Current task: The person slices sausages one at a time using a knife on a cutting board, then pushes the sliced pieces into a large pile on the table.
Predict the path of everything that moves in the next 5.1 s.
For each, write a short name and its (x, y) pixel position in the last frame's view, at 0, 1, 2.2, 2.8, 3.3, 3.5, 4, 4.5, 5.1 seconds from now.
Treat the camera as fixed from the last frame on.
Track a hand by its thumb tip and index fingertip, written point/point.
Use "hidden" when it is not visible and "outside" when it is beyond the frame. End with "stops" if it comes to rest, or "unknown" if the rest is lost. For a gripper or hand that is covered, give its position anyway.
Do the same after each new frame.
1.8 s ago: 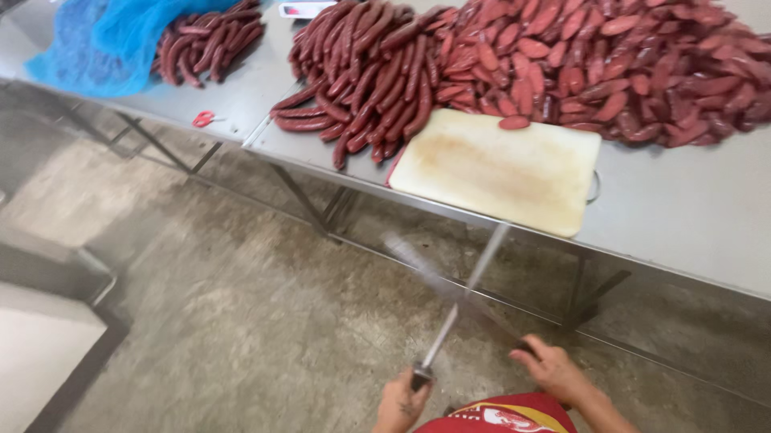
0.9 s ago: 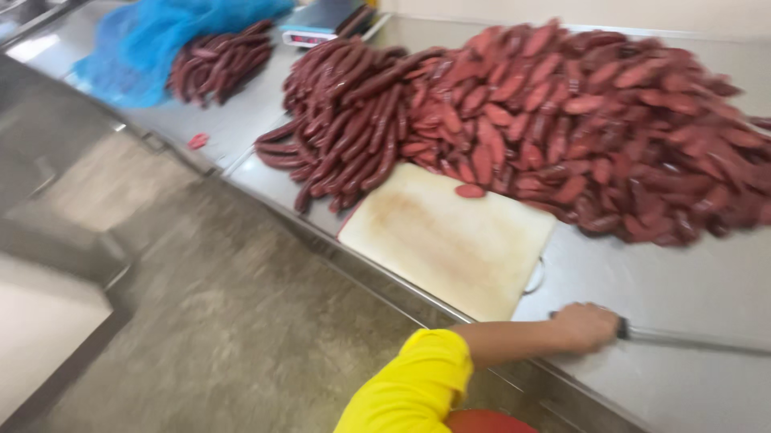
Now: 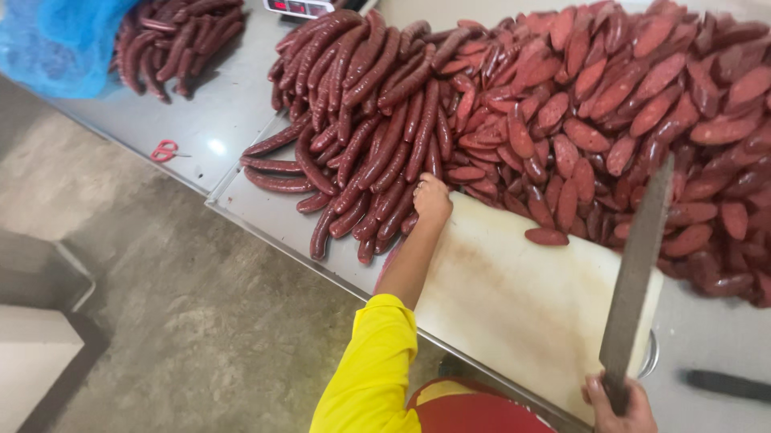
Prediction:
large kitchen knife with wooden handle: (635, 283) (620, 294) (600, 325) (596, 375) (623, 409) (554, 343) (615, 415) (548, 340) (528, 325)
long dark red sausage: (424, 207) (525, 334) (521, 321) (512, 305) (518, 303) (515, 301) (515, 301) (513, 299) (505, 299)
left hand: (443, 193)/(419, 176) (507, 325)/(503, 310) (553, 354)/(545, 321) (562, 346)/(566, 336) (566, 345)/(568, 339) (562, 343)/(564, 338) (560, 345)/(561, 336) (550, 339)/(549, 327) (540, 339)/(538, 321)
right hand: (595, 380)/(603, 377) (606, 380)/(609, 377) (642, 398)/(621, 409) outside outside (598, 387)/(592, 375) outside (590, 390)/(590, 381) (564, 369)/(567, 366)

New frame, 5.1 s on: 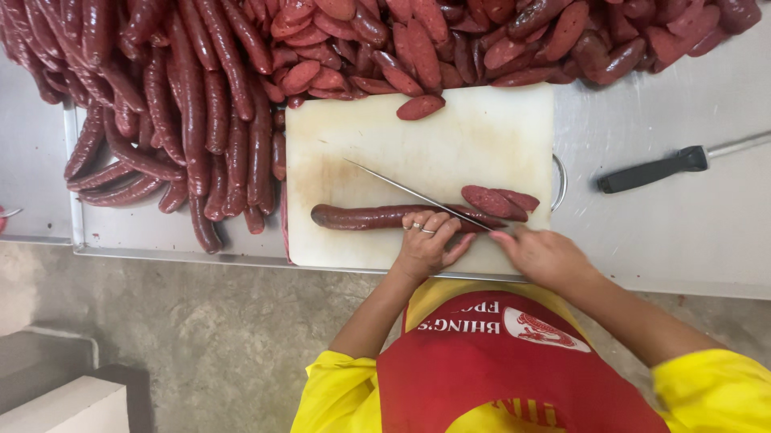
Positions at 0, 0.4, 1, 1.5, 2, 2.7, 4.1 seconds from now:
large kitchen knife with wooden handle: (458, 214) (544, 262) (504, 249) (423, 210) (472, 238) (461, 247) (442, 255)
left hand: (469, 235)/(458, 224) (458, 233)/(445, 222) (428, 229)/(412, 221) (420, 233)/(406, 225) (407, 230)/(391, 221) (393, 235)/(381, 229) (353, 233)/(343, 230)
right hand: (506, 243)/(511, 232) (601, 301)/(633, 311) (571, 294)/(591, 291) (473, 244)/(480, 232) (521, 271)/(540, 271) (498, 272)/(521, 273) (483, 284)/(498, 281)

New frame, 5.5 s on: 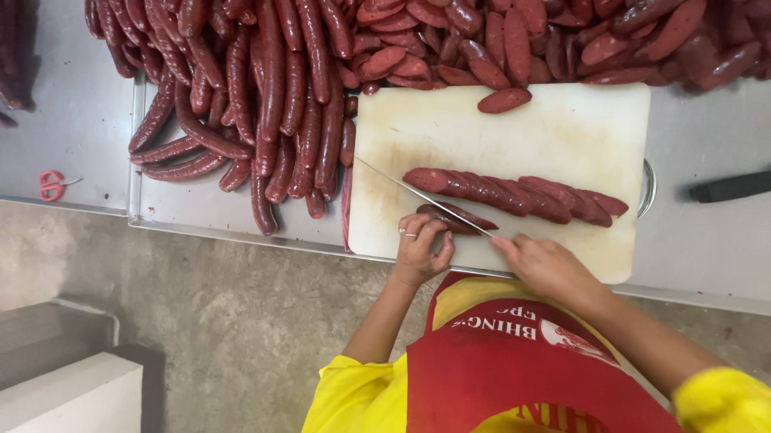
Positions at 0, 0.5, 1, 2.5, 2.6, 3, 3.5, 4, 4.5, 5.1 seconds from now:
large kitchen knife with wooden handle: (455, 215) (495, 249) (532, 259) (555, 233) (554, 228) outside (731, 108) (647, 142) (681, 149) (705, 128)
long dark red sausage: (512, 197) (511, 193) (515, 208) (481, 173) (481, 167) outside hidden hidden hidden hidden
left hand: (449, 235)/(446, 227) (447, 231)/(443, 223) (453, 244)/(446, 237) (500, 175)/(458, 145) (498, 168)/(458, 137) outside unknown
right hand: (512, 254)/(500, 235) (544, 288)/(547, 279) (588, 280)/(600, 301) (581, 230)/(592, 278) (579, 225)/(589, 272) outside/(681, 101) (735, 198)/(665, 231) (667, 216)/(618, 245) (665, 241)/(616, 257) (681, 227)/(622, 245)

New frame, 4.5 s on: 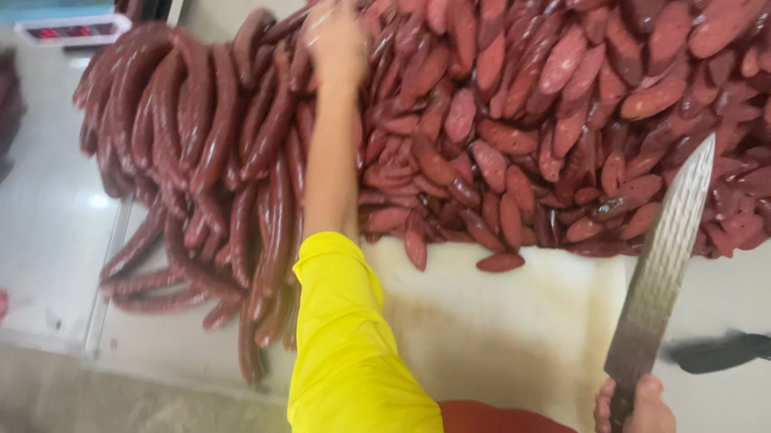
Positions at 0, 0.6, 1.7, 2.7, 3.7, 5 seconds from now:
large kitchen knife with wooden handle: (654, 295) (674, 288) (602, 396) outside outside outside
dark red sausage: hidden (259, 49) (488, 348) (486, 352) (485, 354) (499, 352)
left hand: (359, 20)/(355, 18) (269, 72)/(273, 71) (543, 388)/(550, 381) (533, 385)/(530, 379) (518, 382)/(516, 375) (482, 368)/(480, 362)
right hand: (657, 380)/(614, 389) (671, 375)/(620, 384) outside outside outside outside

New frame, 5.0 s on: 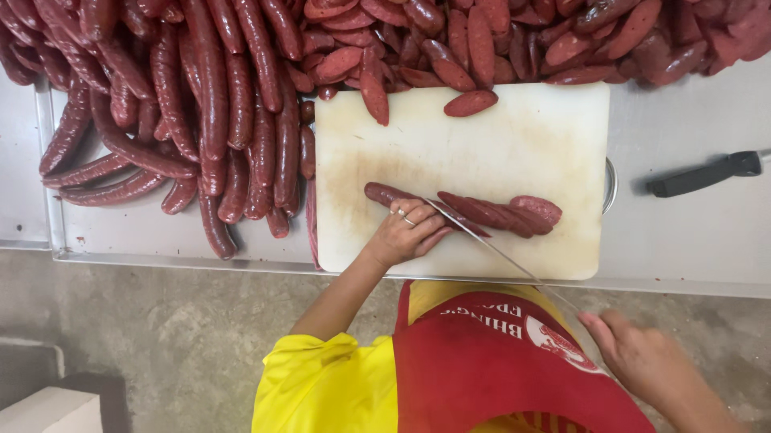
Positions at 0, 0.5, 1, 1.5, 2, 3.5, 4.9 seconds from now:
large kitchen knife with wooden handle: (542, 285) (445, 210) (441, 215) (480, 231) (513, 273) (584, 276) (565, 125)
dark red sausage: (463, 210) (463, 210) (470, 208) (489, 210) (483, 209) (479, 204) hidden
left hand: (446, 229)/(442, 222) (433, 229)/(435, 220) (432, 225)/(428, 217) (439, 234)/(433, 218) (438, 235)/(441, 226) (427, 229)/(419, 222) outside
right hand: (581, 322)/(589, 314) (496, 257)/(494, 243) (487, 258)/(493, 250) (530, 268)/(532, 262) (552, 304)/(569, 313) (625, 299)/(630, 337) (577, 186)/(535, 217)

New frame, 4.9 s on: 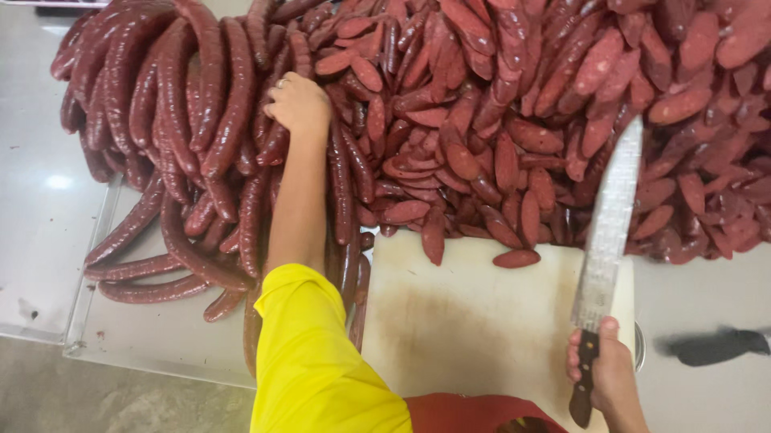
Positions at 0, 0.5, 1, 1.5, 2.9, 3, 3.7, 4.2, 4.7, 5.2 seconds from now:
large kitchen knife with wooden handle: (601, 265) (652, 265) (594, 334) (592, 363) (502, 321) (536, 342) (527, 340) (481, 310) (526, 327) (535, 341)
short dark red sausage: (293, 94) (474, 227) (510, 339) (487, 328) (481, 323) (484, 324) (491, 325) (493, 323) (502, 321) (509, 331)
left hand: (314, 78)/(288, 78) (467, 267)/(435, 237) (530, 366)/(530, 335) (539, 351)/(537, 345) (519, 351)/(516, 345) (512, 348)/(508, 341) (503, 345)/(500, 337) (501, 347)/(497, 334) (502, 343)/(479, 309) (518, 358)/(516, 347)
right hand: (615, 318)/(575, 340) (661, 347)/(618, 360) (650, 391)/(633, 411) (660, 406)/(663, 413) (564, 368)/(560, 357) (606, 398)/(592, 379) (591, 394)/(583, 377) (533, 347)/(544, 356) (582, 364)/(594, 381) (589, 376)/(602, 400)

